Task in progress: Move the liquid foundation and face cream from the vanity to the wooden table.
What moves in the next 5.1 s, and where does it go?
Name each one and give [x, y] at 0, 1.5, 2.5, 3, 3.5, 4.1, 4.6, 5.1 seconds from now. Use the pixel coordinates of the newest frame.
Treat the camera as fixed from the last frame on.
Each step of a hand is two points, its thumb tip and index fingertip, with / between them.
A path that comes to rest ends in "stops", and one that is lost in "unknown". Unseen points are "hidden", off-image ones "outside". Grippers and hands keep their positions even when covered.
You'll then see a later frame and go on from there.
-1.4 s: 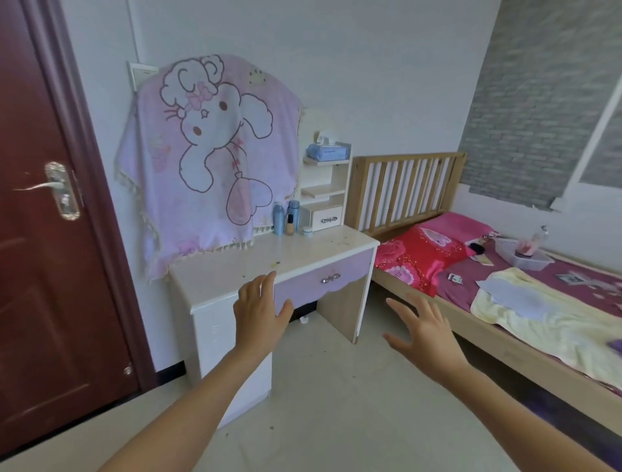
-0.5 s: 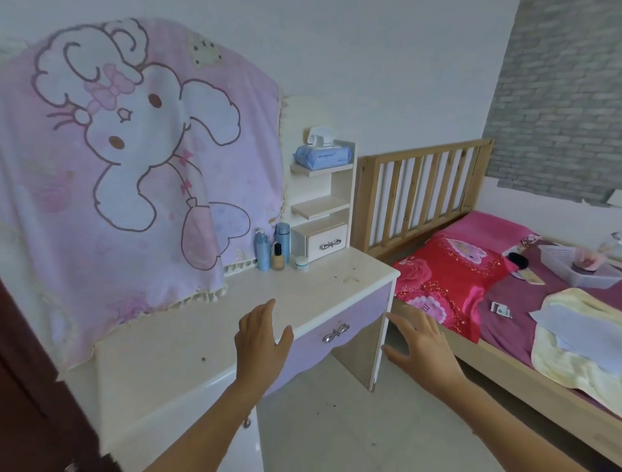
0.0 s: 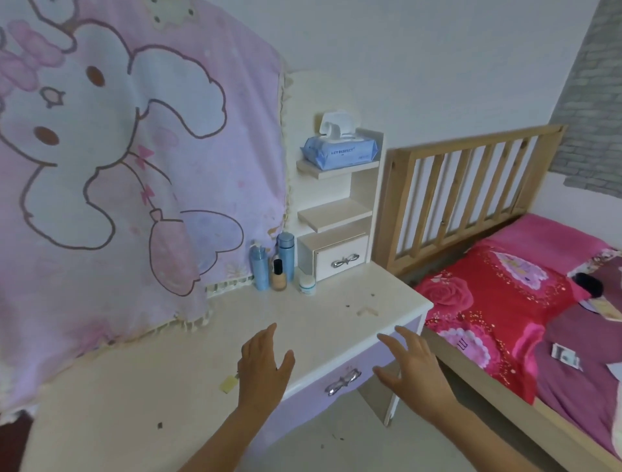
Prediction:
foundation bottle with black cap: [279, 276] [278, 274] [232, 305] outside hidden hidden hidden hidden
small face cream jar with white lid: [307, 284] [303, 286] [268, 294] outside hidden hidden hidden hidden
left hand: [287, 344]/[271, 318] [286, 279]/[273, 278] [242, 310]/[228, 314] outside unknown
right hand: [376, 402]/[380, 357] [301, 290]/[294, 278] [266, 306]/[252, 290] outside unknown

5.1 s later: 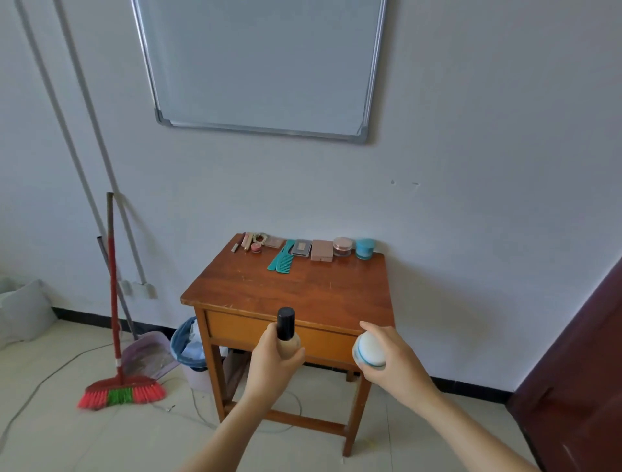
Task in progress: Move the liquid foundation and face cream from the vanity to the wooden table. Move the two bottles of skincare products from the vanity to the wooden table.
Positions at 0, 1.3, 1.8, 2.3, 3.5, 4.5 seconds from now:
foundation bottle with black cap: [287, 333] [344, 237] [345, 235] [344, 235] [337, 233] hidden
small face cream jar with white lid: [369, 350] [366, 238] [359, 242] [360, 240] [353, 238] hidden
left hand: [304, 347]/[296, 338] [346, 255]/[341, 249] [347, 251]/[341, 247] [347, 253]/[338, 244] [399, 276]/[408, 274] unknown
right hand: [355, 361]/[357, 320] [359, 259]/[363, 246] [353, 262]/[357, 250] [353, 262]/[359, 248] [428, 337]/[463, 332] unknown

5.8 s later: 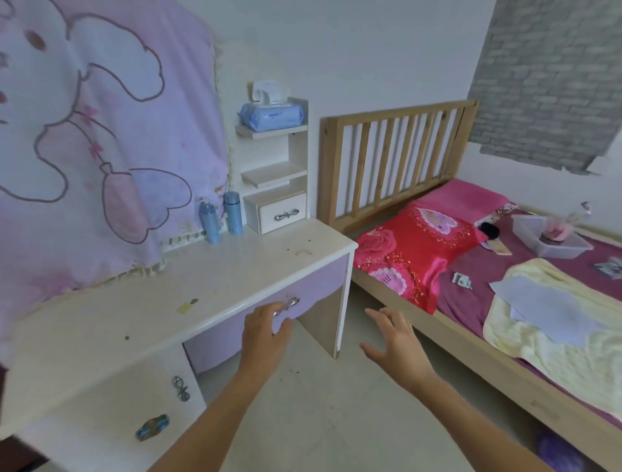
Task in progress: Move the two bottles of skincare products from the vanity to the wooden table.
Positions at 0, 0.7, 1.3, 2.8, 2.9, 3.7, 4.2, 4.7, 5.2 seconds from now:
blue pump bottle: [209, 221] [209, 221] [209, 221] [207, 224] [201, 227] [116, 359] outside hidden hidden
blue bottle with round cap: [233, 213] [233, 213] [233, 213] [233, 214] [228, 213] [154, 291] outside hidden hidden
left hand: [284, 318]/[284, 303] [221, 263]/[217, 257] [207, 256]/[202, 251] [215, 220]/[202, 221] [209, 222]/[195, 222] [121, 341]/[90, 358] outside unknown
right hand: [362, 345]/[367, 309] [290, 257]/[291, 236] [256, 240]/[256, 225] [225, 215]/[226, 198] [219, 215]/[219, 196] [159, 300]/[130, 268] outside unknown

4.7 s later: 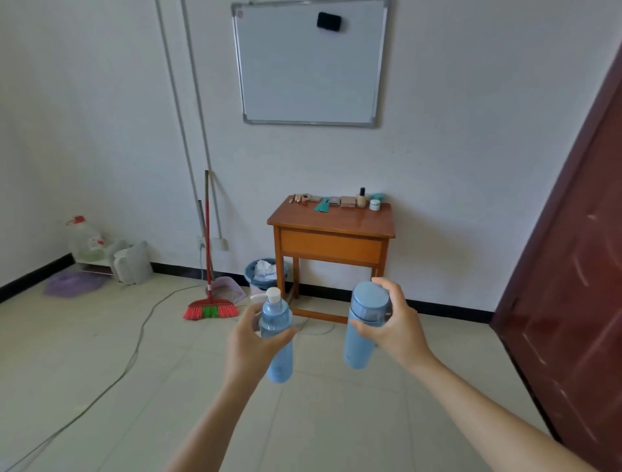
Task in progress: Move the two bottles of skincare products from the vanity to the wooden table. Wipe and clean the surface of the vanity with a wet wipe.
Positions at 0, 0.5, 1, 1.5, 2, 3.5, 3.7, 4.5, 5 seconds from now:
blue pump bottle: [277, 336] [289, 268] [291, 221] [323, 206] [352, 196] [358, 197] [358, 197] [358, 197] hidden
blue bottle with round cap: [364, 323] [340, 265] [330, 222] [358, 213] [382, 199] [375, 199] [375, 199] [375, 199] hidden
left hand: [296, 330]/[279, 311] [301, 263]/[287, 250] [299, 217]/[289, 207] [330, 203]/[322, 196] [359, 194]/[352, 188] [362, 199]/[354, 193] [363, 202]/[356, 196] [394, 220]/[402, 216] [394, 247]/[412, 244]
right hand: [349, 323]/[369, 281] [329, 263]/[337, 237] [321, 221]/[329, 201] [350, 210]/[359, 196] [375, 196]/[384, 184] [374, 195]/[388, 184] [381, 198]/[396, 188] [396, 225]/[414, 228] [367, 275]/[387, 276]

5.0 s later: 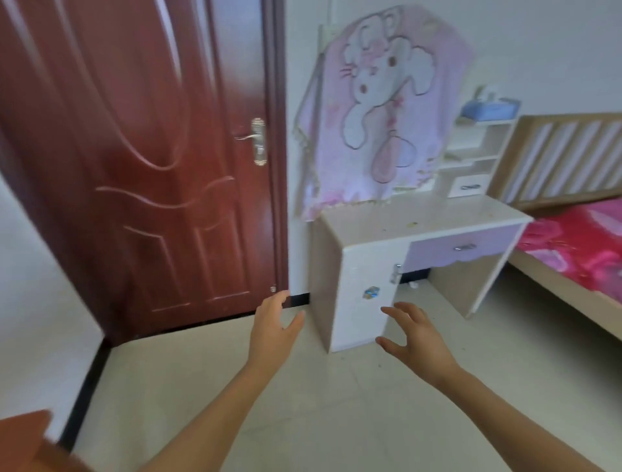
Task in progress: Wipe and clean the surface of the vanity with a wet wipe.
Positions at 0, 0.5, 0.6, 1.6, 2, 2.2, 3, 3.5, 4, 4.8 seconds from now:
white wet wipe: hidden hidden hidden hidden hidden hidden [498, 94] [489, 96] stops
left hand: [299, 312]/[287, 290] [465, 287]/[454, 266] [464, 272]/[454, 253] [550, 136]/[545, 124] [563, 100]/[553, 88] [536, 104]/[527, 92] [499, 101]/[480, 99] [497, 107]/[476, 102] [490, 112]/[477, 104] [485, 114]/[476, 104]
right hand: [377, 337]/[380, 305] [584, 338]/[593, 308] [592, 325]/[599, 297] outside outside [592, 111]/[590, 98] [505, 102]/[501, 98] [486, 104]/[496, 104] [486, 101]/[484, 106] [484, 102]/[492, 101]

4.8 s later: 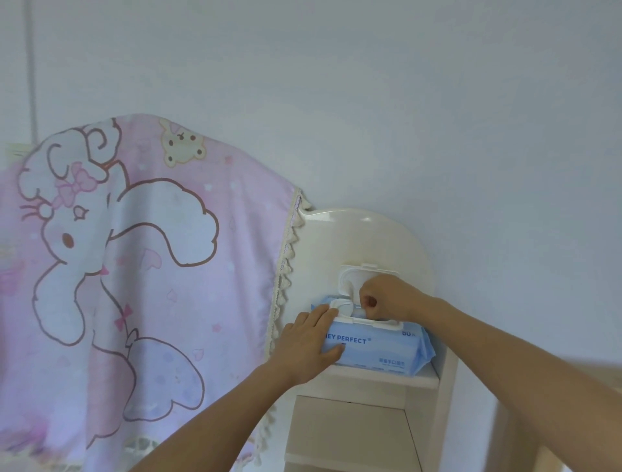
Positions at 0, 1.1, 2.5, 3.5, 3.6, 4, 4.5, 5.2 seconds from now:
white wet wipe: [356, 290] [359, 293] [340, 388] outside outside outside outside outside
left hand: [344, 343]/[336, 306] [343, 345]/[338, 306] [303, 367]/[303, 352] outside outside outside outside outside
right hand: [366, 305]/[373, 310] [369, 299]/[375, 300] [348, 329]/[351, 340] outside outside outside outside outside

